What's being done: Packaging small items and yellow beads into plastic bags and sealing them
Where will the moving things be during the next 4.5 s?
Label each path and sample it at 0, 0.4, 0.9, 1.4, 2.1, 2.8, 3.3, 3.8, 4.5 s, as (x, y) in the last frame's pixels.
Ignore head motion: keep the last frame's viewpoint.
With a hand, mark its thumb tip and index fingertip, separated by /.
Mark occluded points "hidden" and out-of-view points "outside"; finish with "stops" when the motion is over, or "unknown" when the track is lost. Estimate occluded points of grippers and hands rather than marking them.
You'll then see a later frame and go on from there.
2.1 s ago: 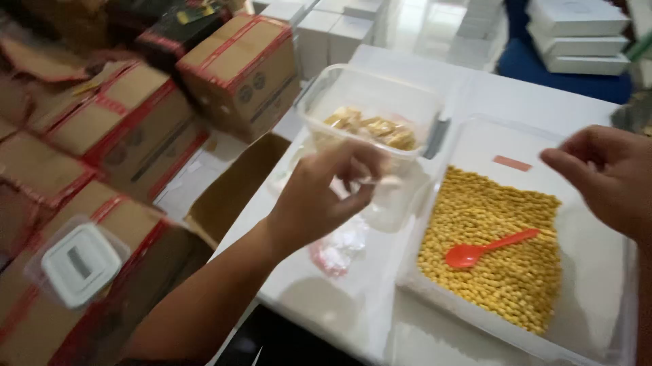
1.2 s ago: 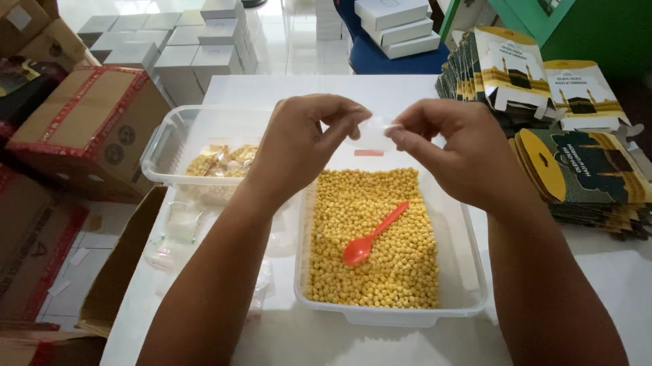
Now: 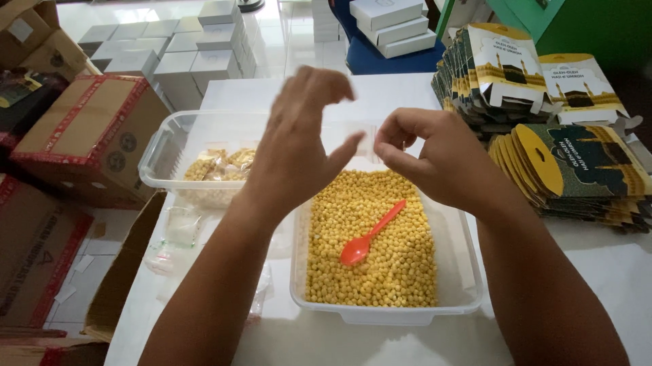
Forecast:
small clear zip bag: (365, 147) (370, 153) (370, 155) (373, 154) (386, 147) (389, 147) (386, 149) (371, 147) (361, 150)
left hand: (357, 136)/(349, 100) (381, 145)/(357, 165) (371, 144)/(361, 163) (370, 149)/(358, 160) (386, 162)/(403, 108) (394, 160)/(392, 131) (395, 157)/(391, 138) (390, 155)/(385, 132) (371, 159)/(364, 137)
right hand: (378, 149)/(383, 157) (367, 151)/(375, 157) (376, 147)/(380, 157) (376, 153)/(393, 167) (393, 135)/(391, 166) (384, 147)/(412, 170) (386, 146)/(415, 169) (392, 142)/(406, 164) (384, 236)/(394, 235)

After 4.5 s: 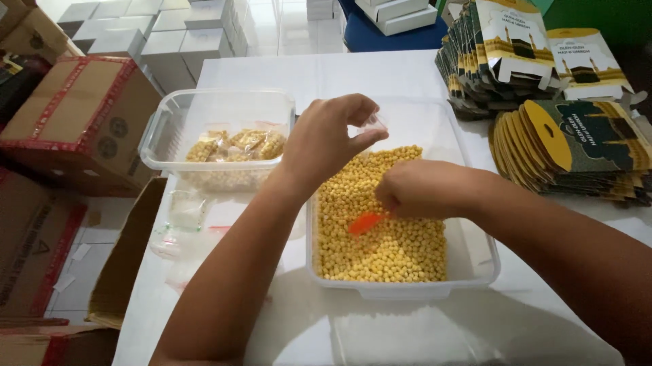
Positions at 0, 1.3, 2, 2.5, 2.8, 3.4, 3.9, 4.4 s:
red plastic spoon: (375, 219) (418, 179) (429, 120) (427, 120) (410, 129) (430, 130) (374, 230) (414, 170)
small clear zip bag: (372, 125) (371, 130) (374, 138) (379, 141) (374, 140) (371, 117) (363, 93) (374, 120)
left hand: (382, 134)/(374, 112) (390, 147)/(379, 119) (395, 155)/(388, 131) (398, 157)/(392, 133) (395, 155)/(393, 135) (389, 122)/(376, 107) (379, 97)/(370, 80) (394, 131)/(385, 112)
right hand: (393, 213)/(402, 212) (429, 176)/(443, 183) (447, 114)/(463, 122) (443, 107)/(460, 118) (425, 121)/(436, 121) (450, 122)/(466, 136) (382, 213)/(396, 221) (427, 164)/(439, 174)

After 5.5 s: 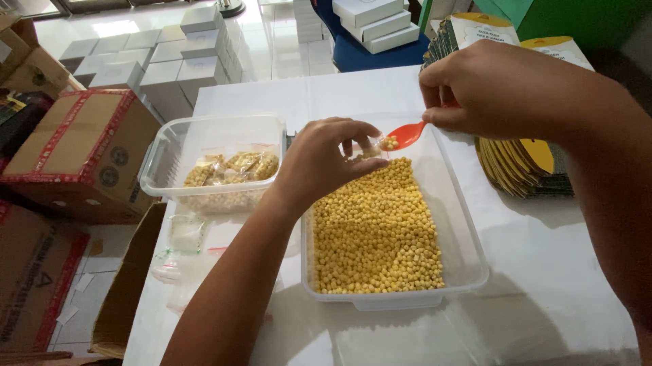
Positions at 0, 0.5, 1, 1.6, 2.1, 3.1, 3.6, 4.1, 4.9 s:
red plastic spoon: (417, 128) (396, 140) (409, 135) (370, 245) (410, 163) (423, 118) (421, 119) (399, 195) (376, 231)
small clear zip bag: (366, 149) (365, 152) (355, 133) (330, 118) (352, 131) (361, 142) (361, 144) (359, 143) (362, 137)
left hand: (387, 167)/(378, 139) (387, 167)/(380, 146) (358, 118)/(359, 109) (329, 91)/(338, 86) (374, 135)/(365, 116) (384, 156)/(372, 125) (385, 158)/(374, 127) (379, 137)/(356, 133) (365, 120)/(362, 117)
right hand: (427, 119)/(447, 123) (412, 132)/(428, 131) (435, 124)/(442, 146) (375, 230)/(383, 233) (425, 157)/(429, 164) (441, 114)/(456, 119) (437, 115)/(453, 121) (413, 186)/(421, 195) (371, 116)/(375, 117)

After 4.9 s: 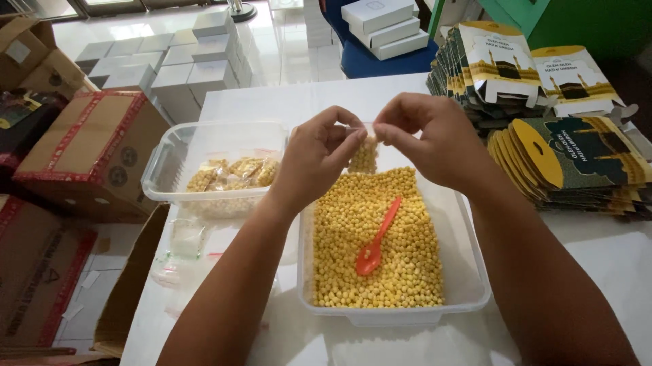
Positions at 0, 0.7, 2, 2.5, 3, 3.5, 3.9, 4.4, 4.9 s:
small clear zip bag: (363, 149) (371, 156) (250, 88) (249, 163) stops
small clear zip bag: hidden hidden hidden hidden hidden (235, 293) (227, 227) (373, 134) (360, 138)
left hand: (366, 132)/(363, 128) (365, 136)/(363, 135) (246, 82)/(248, 71) (213, 94)/(192, 76) (252, 304)/(245, 304) (256, 295)/(233, 300) (233, 222)/(219, 241) (371, 124)/(371, 136) (346, 122)/(331, 84)
right hand: (371, 129)/(376, 129) (374, 134)/(374, 136) (385, 108)/(390, 134) (377, 124)/(387, 140) (374, 125)/(389, 143) (370, 138)/(387, 148) (365, 145)/(384, 155) (381, 119)/(378, 119) (370, 136)/(365, 142)

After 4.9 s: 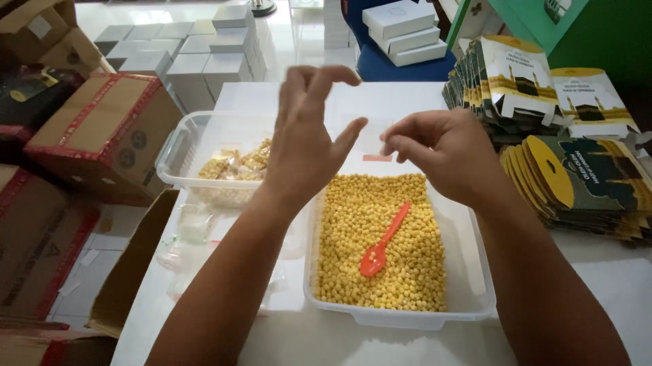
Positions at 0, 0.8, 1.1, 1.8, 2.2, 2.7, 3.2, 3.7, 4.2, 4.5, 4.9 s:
small clear zip bag: (377, 140) (387, 154) (378, 151) (381, 145) (387, 146) (387, 148) (385, 151) (387, 147) (388, 155) stops
left hand: (365, 123)/(355, 84) (394, 142)/(370, 165) (378, 136)/(369, 162) (376, 136)/(364, 151) (395, 141)/(373, 153) (383, 142)/(374, 153) (377, 136)/(373, 156) (375, 149)/(363, 165) (390, 156)/(371, 169) (395, 159)/(387, 151) (402, 167)/(395, 141)
right hand: (387, 139)/(382, 144) (379, 149)/(383, 160) (379, 149)/(382, 157) (379, 146)/(380, 150) (380, 138)/(380, 150) (393, 139)/(394, 151) (391, 140)/(400, 155) (394, 147)/(410, 166) (392, 151)/(403, 163) (393, 150)/(393, 156) (383, 137)/(416, 165)

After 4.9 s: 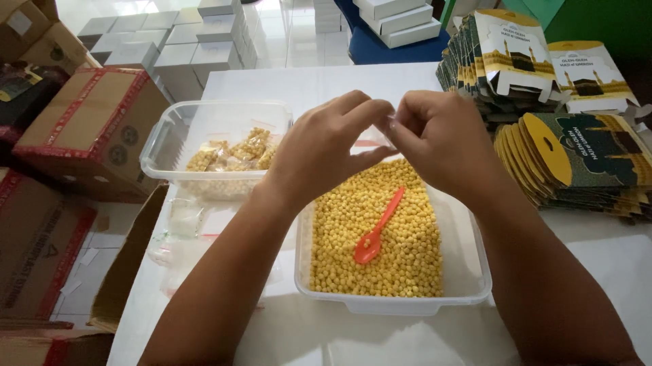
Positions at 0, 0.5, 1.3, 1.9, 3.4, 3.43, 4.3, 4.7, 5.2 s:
red plastic spoon: (376, 232) (376, 232) (377, 229) (368, 239) (441, 132) (440, 132) (416, 136) (420, 111) (367, 230)
small clear zip bag: (380, 136) (386, 142) (371, 126) (371, 130) (372, 149) (372, 148) (374, 152) (372, 141) (359, 112)
left hand: (394, 149)/(385, 122) (393, 156)/(387, 128) (389, 135)/(377, 120) (391, 140)/(377, 124) (391, 163)/(387, 141) (391, 165)/(387, 141) (389, 167)/(384, 149) (384, 148)/(380, 139) (375, 107)/(366, 99)
right hand: (373, 118)/(408, 145) (378, 127)/(412, 149) (394, 220)/(388, 220) (383, 229)/(392, 232) (465, 127)/(472, 125) (462, 127)/(470, 125) (437, 125)/(451, 130) (477, 97)/(465, 109) (385, 219)/(389, 228)

